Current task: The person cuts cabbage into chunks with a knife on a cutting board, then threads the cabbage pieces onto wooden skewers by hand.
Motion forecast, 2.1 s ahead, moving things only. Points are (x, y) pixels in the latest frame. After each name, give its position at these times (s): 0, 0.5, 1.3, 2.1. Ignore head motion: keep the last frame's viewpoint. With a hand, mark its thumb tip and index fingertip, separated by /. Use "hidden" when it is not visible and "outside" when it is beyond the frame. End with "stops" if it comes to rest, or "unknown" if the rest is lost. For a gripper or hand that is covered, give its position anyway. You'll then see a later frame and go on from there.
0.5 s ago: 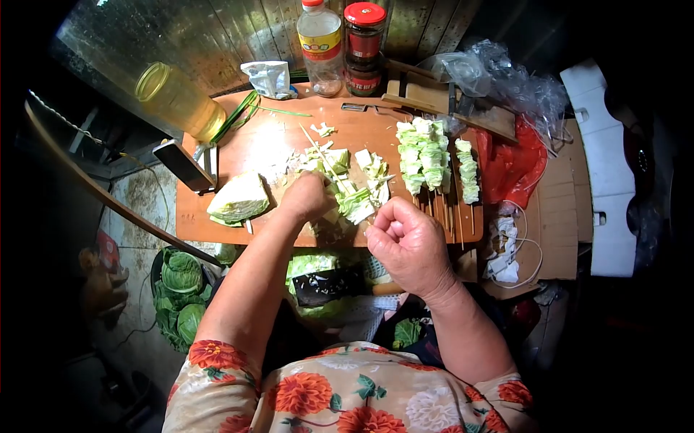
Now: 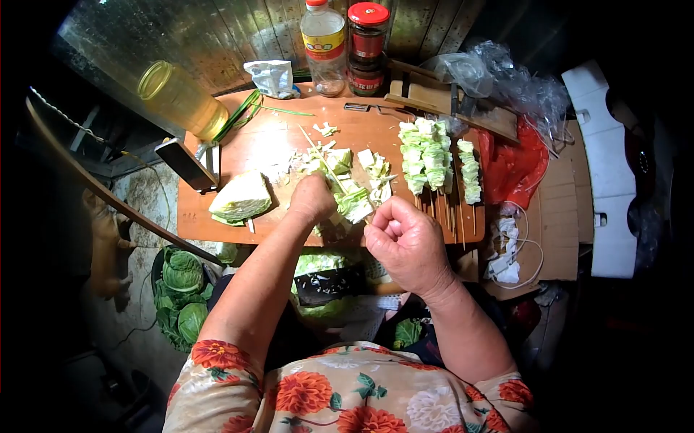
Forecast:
left hand: (328, 196)/(326, 188) (329, 194)/(330, 188) (285, 140)/(289, 132) (295, 151)/(287, 124)
right hand: (371, 231)/(378, 231) (365, 230)/(376, 230) (362, 240)/(374, 242) (352, 239)/(362, 240)

